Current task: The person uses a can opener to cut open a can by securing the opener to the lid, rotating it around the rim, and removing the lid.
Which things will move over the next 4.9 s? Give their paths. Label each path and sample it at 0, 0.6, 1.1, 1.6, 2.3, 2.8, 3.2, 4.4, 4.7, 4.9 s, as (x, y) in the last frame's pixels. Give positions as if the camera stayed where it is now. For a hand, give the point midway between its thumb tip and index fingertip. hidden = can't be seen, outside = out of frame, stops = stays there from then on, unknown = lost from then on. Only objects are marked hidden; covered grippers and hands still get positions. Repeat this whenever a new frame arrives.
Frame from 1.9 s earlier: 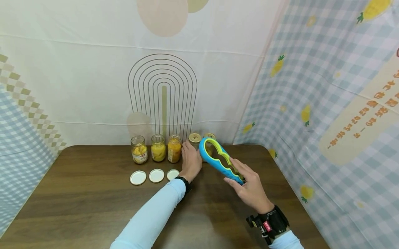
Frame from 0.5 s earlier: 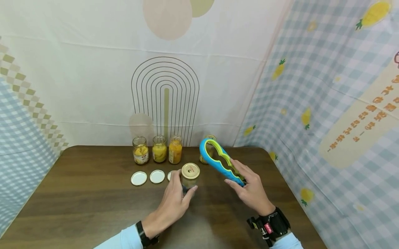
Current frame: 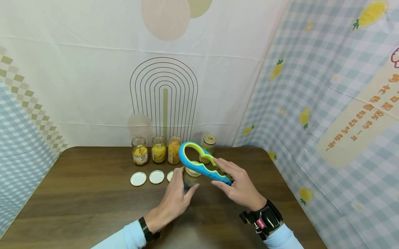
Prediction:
blue and green jar opener: (204, 164) (193, 167) (194, 168) (194, 172) (196, 171) (214, 162) (220, 163) stops
glass jar with blue label: (191, 181) (192, 183) (192, 184) (192, 190) (193, 191) (181, 179) (180, 176) (192, 157) (192, 152) (192, 150)
gold lid with white underside: (194, 169) (197, 167) (198, 168) (198, 172) (199, 171) (217, 162) (223, 163) stops
left hand: (195, 175) (199, 174) (199, 176) (199, 182) (198, 184) (184, 176) (183, 172) (193, 154) (193, 149) (193, 148)
right hand: (215, 171) (205, 172) (206, 173) (206, 178) (208, 177) (224, 170) (229, 171) stops

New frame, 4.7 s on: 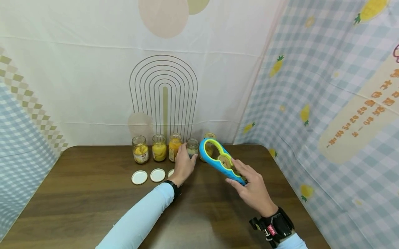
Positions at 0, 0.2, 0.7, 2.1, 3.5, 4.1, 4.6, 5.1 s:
blue and green jar opener: (222, 162) (221, 162) (222, 163) (220, 165) (206, 173) (206, 174) (215, 168) (224, 167)
gold lid with white underside: (224, 162) (224, 162) (224, 163) (223, 165) (210, 174) (209, 175) (198, 180) (185, 192)
left hand: (193, 148) (193, 146) (193, 144) (197, 179) (210, 166) (209, 168) (202, 175) (193, 190)
right hand: (230, 170) (230, 170) (230, 171) (230, 172) (217, 180) (216, 182) (226, 175) (234, 175)

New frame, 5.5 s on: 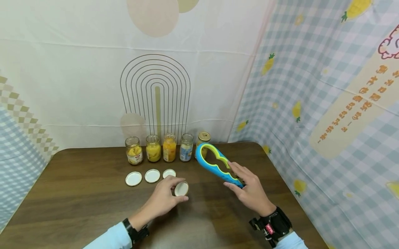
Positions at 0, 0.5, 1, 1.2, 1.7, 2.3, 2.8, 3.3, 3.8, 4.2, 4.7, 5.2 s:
blue and green jar opener: (218, 165) (219, 165) (218, 164) (217, 164) (217, 165) (218, 164) (221, 165) (224, 167) stops
gold lid with white underside: (181, 189) (186, 185) (188, 179) (188, 177) (188, 177) (188, 176) (185, 175) stops
left hand: (189, 188) (192, 187) (194, 180) (193, 177) (193, 177) (194, 174) (186, 180) (180, 190) (184, 186) (200, 168) (203, 149) (205, 143)

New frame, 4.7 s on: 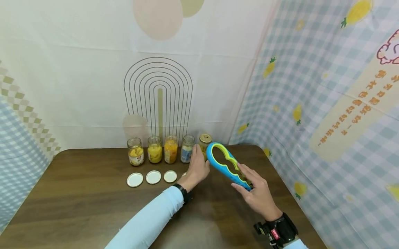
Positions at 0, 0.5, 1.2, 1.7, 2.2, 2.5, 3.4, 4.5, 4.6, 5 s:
blue and green jar opener: (228, 167) (228, 168) (227, 166) (228, 166) (227, 164) (225, 163) (214, 166) (199, 168) (199, 168) (200, 172)
slim glass jar of yellow fruit: (204, 147) (205, 145) (205, 146) (207, 148) (205, 161) (200, 176) (197, 182) (196, 183) (197, 183) (196, 188)
gold lid with white underside: (205, 138) (206, 138) (207, 139) (208, 140) (207, 151) (203, 164) (201, 170) (203, 167) (203, 168) (203, 172)
left hand: (205, 150) (206, 144) (205, 145) (210, 149) (208, 158) (204, 171) (203, 176) (205, 175) (205, 175) (206, 181)
right hand: (236, 174) (236, 174) (235, 174) (236, 173) (235, 172) (234, 171) (224, 172) (211, 175) (211, 175) (212, 178)

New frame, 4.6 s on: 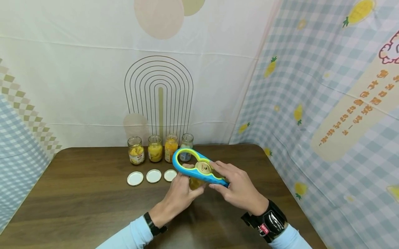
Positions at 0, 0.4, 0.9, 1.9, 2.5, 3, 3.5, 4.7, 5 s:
blue and green jar opener: (199, 167) (200, 172) (200, 180) (210, 168) (222, 165) stops
slim glass jar of yellow fruit: (196, 183) (196, 188) (197, 199) (192, 188) (185, 180) (194, 168) (200, 154) (203, 147) (203, 147)
gold lid with white underside: (203, 167) (203, 172) (203, 180) (212, 168) (225, 165) (225, 165) (226, 165) stops
left hand: (205, 175) (206, 181) (205, 188) (197, 180) (188, 174) (197, 161) (203, 150) (204, 144) (204, 147)
right hand: (211, 174) (212, 177) (212, 184) (220, 175) (230, 174) stops

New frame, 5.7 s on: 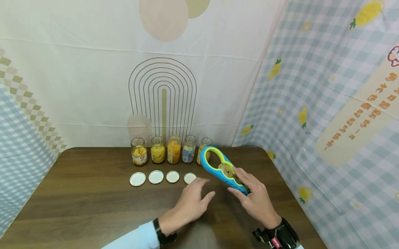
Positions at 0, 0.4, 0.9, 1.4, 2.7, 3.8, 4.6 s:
blue and green jar opener: (224, 170) (222, 172) (215, 172) (202, 178) (209, 175) (230, 169) (233, 168)
gold lid with white underside: (226, 170) (224, 172) (217, 173) (205, 178) (198, 186) (196, 185) (207, 186)
left hand: (213, 185) (202, 194) (203, 181) (205, 174) (198, 179) (201, 186) (210, 187)
right hand: (233, 179) (231, 180) (224, 180) (213, 185) (219, 182) (238, 177) (240, 175)

